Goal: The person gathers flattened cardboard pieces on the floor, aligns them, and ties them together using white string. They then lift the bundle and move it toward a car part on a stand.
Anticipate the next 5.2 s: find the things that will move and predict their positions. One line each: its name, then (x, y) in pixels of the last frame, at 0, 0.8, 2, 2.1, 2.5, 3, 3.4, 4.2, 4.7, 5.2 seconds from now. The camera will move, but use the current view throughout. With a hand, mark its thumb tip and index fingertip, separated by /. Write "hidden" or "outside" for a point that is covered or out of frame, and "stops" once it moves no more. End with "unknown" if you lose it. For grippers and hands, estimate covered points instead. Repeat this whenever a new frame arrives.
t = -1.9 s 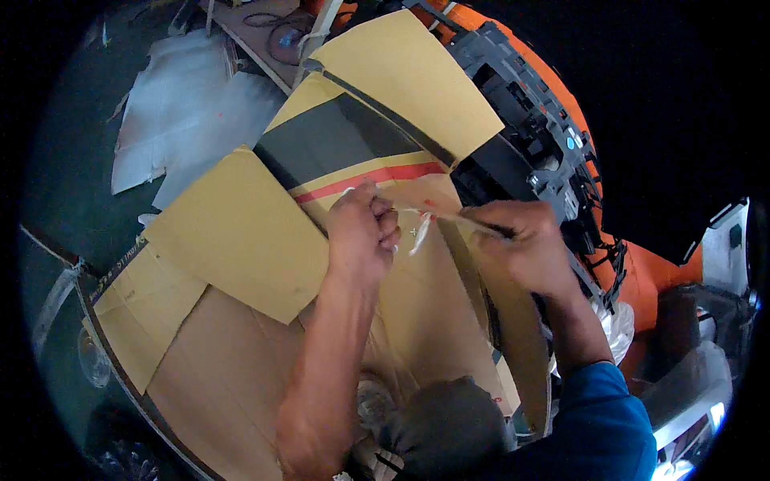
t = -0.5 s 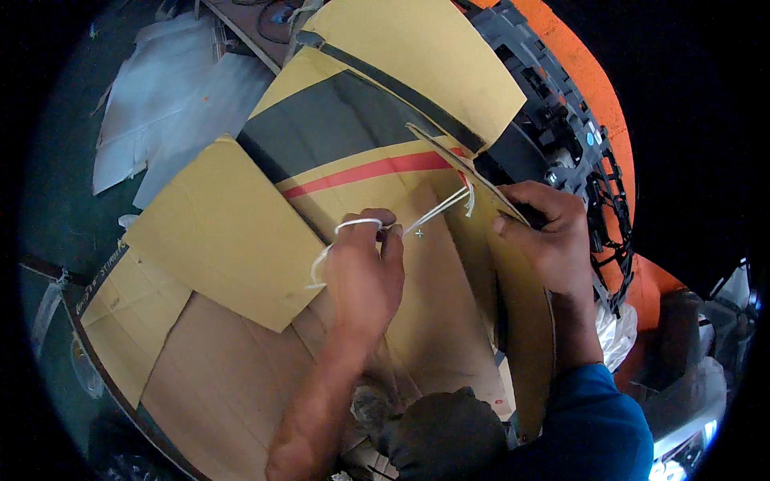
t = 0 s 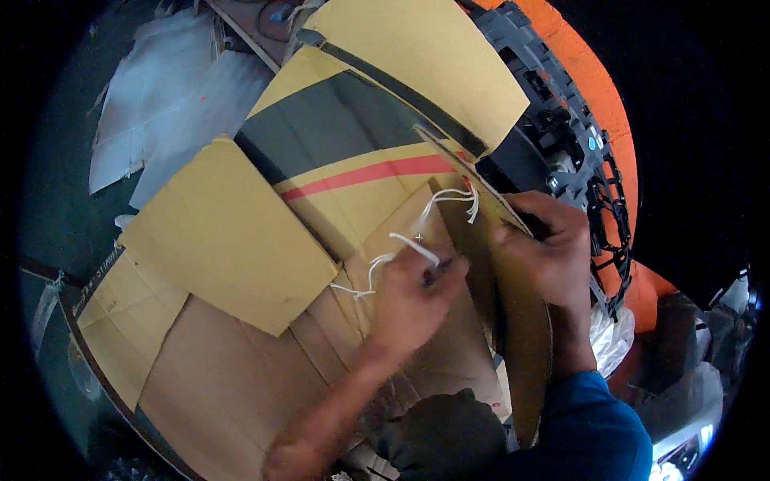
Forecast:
large cardboard sheet with red fasteners: (517, 301) (505, 300) (506, 293) (508, 295) (498, 292) (504, 266) (498, 273) (500, 284) (501, 297) (506, 317)
long tangled white string: (391, 253) (261, 353) stops
short white string: (472, 204) (456, 205) (340, 300) (325, 312) (268, 358) (208, 407) (186, 411) stops
white string on red fastener: (443, 196) (443, 196) (443, 196) (443, 196) (443, 196) (443, 196) (443, 196) (461, 213) (467, 220) (454, 212)
left hand: (457, 268)/(445, 272) (464, 237)/(449, 217) (301, 337)/(298, 331) (275, 350)/(272, 346) (245, 375)/(239, 372) (165, 411)/(161, 407) (136, 329)/(140, 311) (458, 250)/(456, 238) (454, 265)/(450, 256) (439, 220)/(437, 211)
right hand: (504, 232)/(504, 207) (491, 233)/(491, 207) (497, 229)/(497, 202) (497, 228)/(497, 201) (501, 224)/(500, 194) (513, 206)/(519, 184) (503, 216)/(508, 195) (494, 223)/(491, 196) (494, 223)/(491, 202) (493, 259)/(494, 229)

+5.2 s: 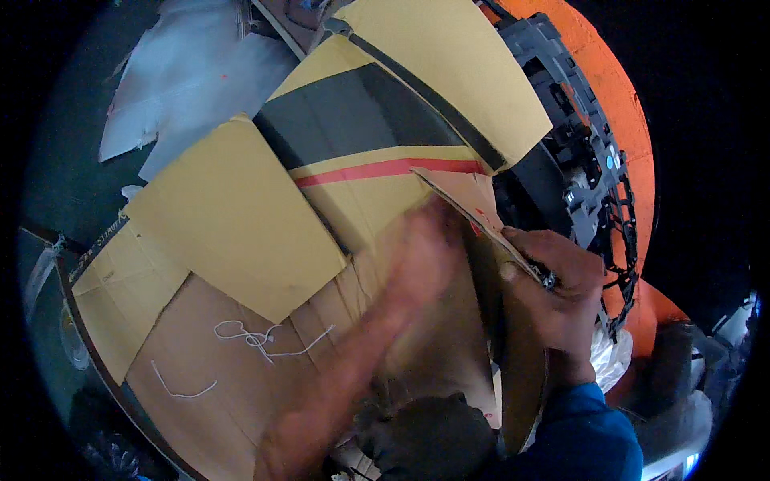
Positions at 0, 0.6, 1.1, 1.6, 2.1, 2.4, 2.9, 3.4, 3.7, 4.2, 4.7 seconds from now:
large cardboard sheet with red fasteners: (520, 325) (517, 338) (518, 324) (558, 338) (549, 363) (466, 288) (475, 251) (539, 310) (545, 283) stops
plain yellow cardboard flap: (237, 220) (237, 220) (237, 220) (237, 220) (237, 220) (237, 220) (237, 220) (237, 220) (237, 220) (237, 220) (334, 119)
white string on red fastener: (475, 217) (460, 210) (503, 242) (506, 257) (457, 246) (421, 238) (354, 225) (478, 219) (519, 185) stops
left hand: (459, 222)/(459, 213) (428, 226)/(423, 215) (486, 279)/(483, 272) (478, 290)/(483, 296) (341, 248)/(371, 212) (317, 302)/(328, 284) (281, 215)/(300, 254) (396, 204)/(417, 242) (263, 270)/(251, 273) (237, 393)/(234, 390) (231, 416)/(225, 412)
right hand: (512, 266)/(516, 235) (522, 256)/(523, 231) (537, 240)/(536, 217) (547, 246)/(543, 229) (522, 303)/(522, 278) (488, 338)/(477, 295) (490, 304)/(484, 268) (548, 242)/(549, 220) (581, 189)/(593, 162) (364, 292)/(341, 261) (370, 216)/(381, 191)

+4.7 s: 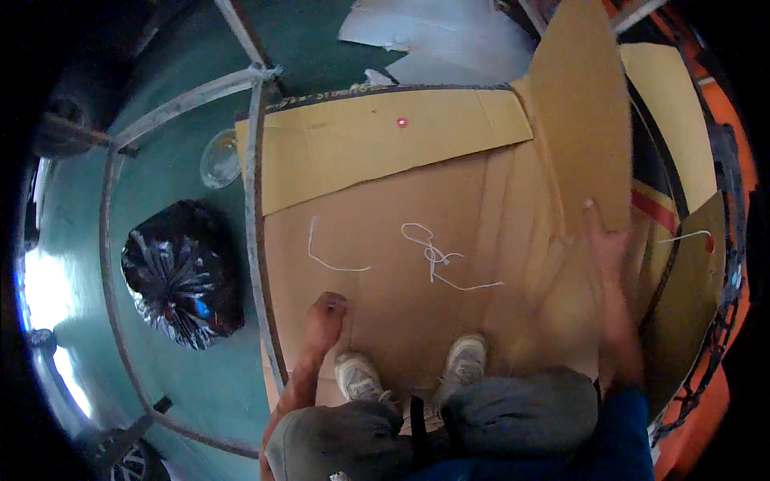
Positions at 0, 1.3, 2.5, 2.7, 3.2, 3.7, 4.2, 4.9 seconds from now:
plain yellow cardboard flap: (584, 120) (494, 143) (477, 180) (477, 180) hidden hidden hidden hidden
long tangled white string: (434, 255) (434, 255) (445, 272) (467, 340) outside outside outside outside
short white string: (327, 265) (330, 278) (312, 317) (319, 377) hidden hidden hidden hidden
left hand: (343, 304)/(339, 298) (303, 267)/(302, 258) (319, 295)/(327, 289) (330, 358)/(337, 350) outside outside outside outside
right hand: (583, 205)/(594, 192) (495, 236)/(495, 225) (449, 286)/(446, 285) (477, 359)/(472, 359) outside outside outside outside

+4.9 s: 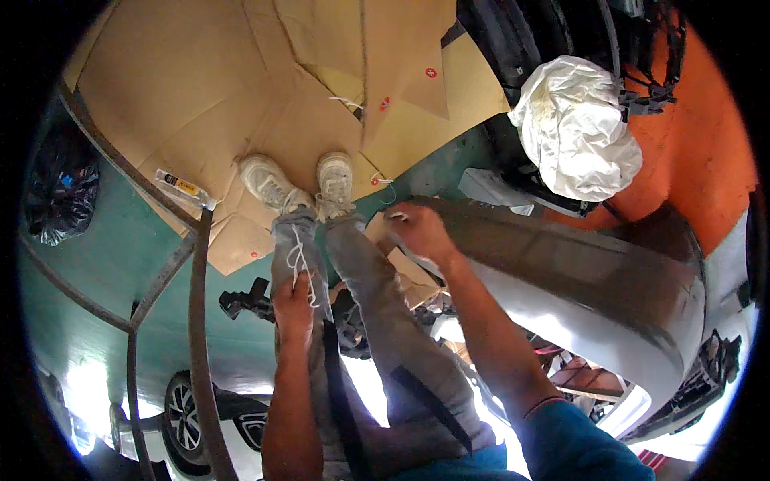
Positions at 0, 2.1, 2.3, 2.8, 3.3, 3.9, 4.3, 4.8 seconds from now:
long tangled white string: (300, 262) (337, 235) (337, 234) (340, 231) (342, 229) (342, 230) (320, 236) (286, 270)
thin greenish-white string: (387, 191) (377, 196) (385, 189) (385, 185) (381, 190) (385, 180) (400, 193) (377, 302)
left hand: (302, 275)/(311, 276) (338, 247)/(342, 256) (337, 248)/(341, 258) (344, 247)/(347, 259) (346, 246)/(349, 257) (342, 244)/(346, 256) (324, 252)/(328, 256) (292, 288)/(294, 292)
right hand: (390, 224)/(391, 213) (358, 202)/(355, 204) (348, 171)/(344, 174) (371, 196)/(375, 198) (371, 202)/(374, 203) (354, 183)/(351, 177) (406, 211)/(402, 203) (379, 319)/(371, 301)

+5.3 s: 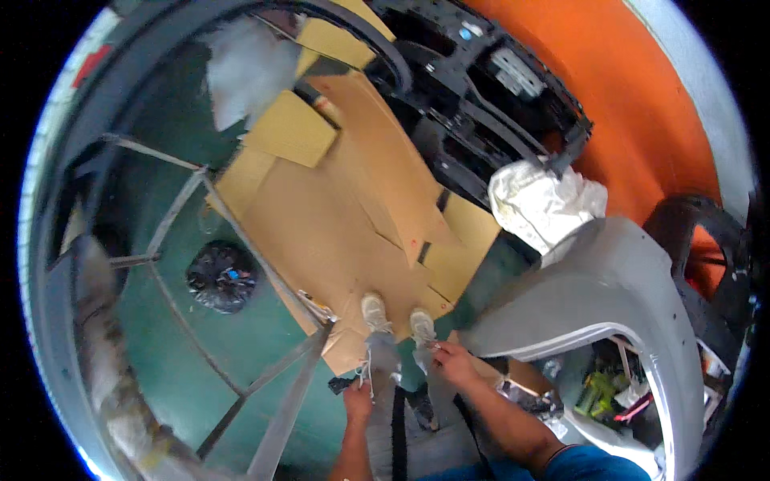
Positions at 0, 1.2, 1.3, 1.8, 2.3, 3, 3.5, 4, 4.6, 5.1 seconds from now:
long tangled white string: (365, 373) outside outside outside outside outside (159, 480) (161, 479) (162, 480) outside
thin greenish-white string: (427, 345) (437, 299) (445, 304) (374, 414) outside hidden hidden hidden hidden hidden
left hand: (367, 380)/(369, 385) outside outside outside outside outside (167, 478)/(157, 475) outside/(152, 473) outside/(155, 477) outside
right hand: (433, 351)/(430, 346) (425, 285)/(426, 288) (429, 291)/(432, 295) (329, 404)/(341, 379) outside/(222, 470) unknown

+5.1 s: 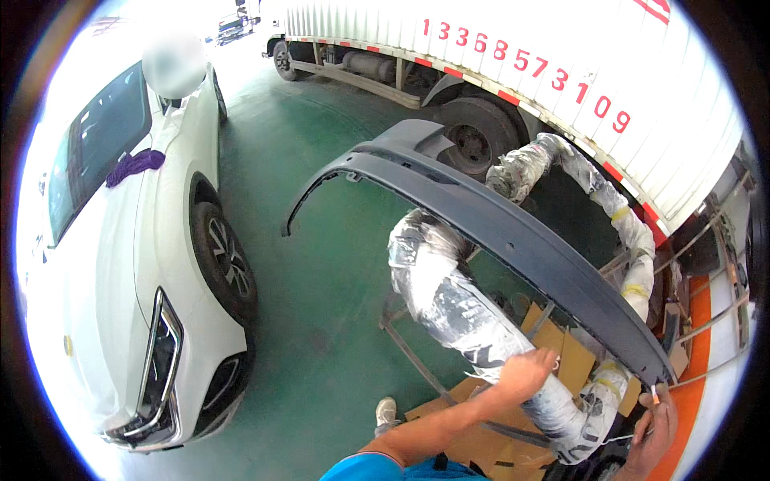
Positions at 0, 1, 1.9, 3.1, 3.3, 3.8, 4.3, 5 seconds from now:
long tangled white string: (555, 363) (542, 360) (493, 365) (535, 379) (545, 379) (558, 377) (585, 390) (585, 390)
thin greenish-white string: (616, 439) (632, 446) (598, 441) (563, 392) (576, 407) (581, 419) (621, 419) (619, 421)
cigarette: (654, 394) outside hidden hidden hidden hidden hidden hidden
left hand: (544, 364)/(548, 352) (530, 359)/(541, 347) (514, 344)/(514, 341) (544, 372)/(540, 364) (542, 363)/(534, 358) (543, 358)/(543, 343) (566, 387)/(565, 378) (588, 449)/(588, 447)
right hand: (664, 406)/(658, 389) outside (647, 441)/(643, 424) (559, 402)/(559, 398) (581, 412)/(580, 411) (604, 434)/(606, 428) (633, 442)/(631, 428) (600, 443)/(611, 417)

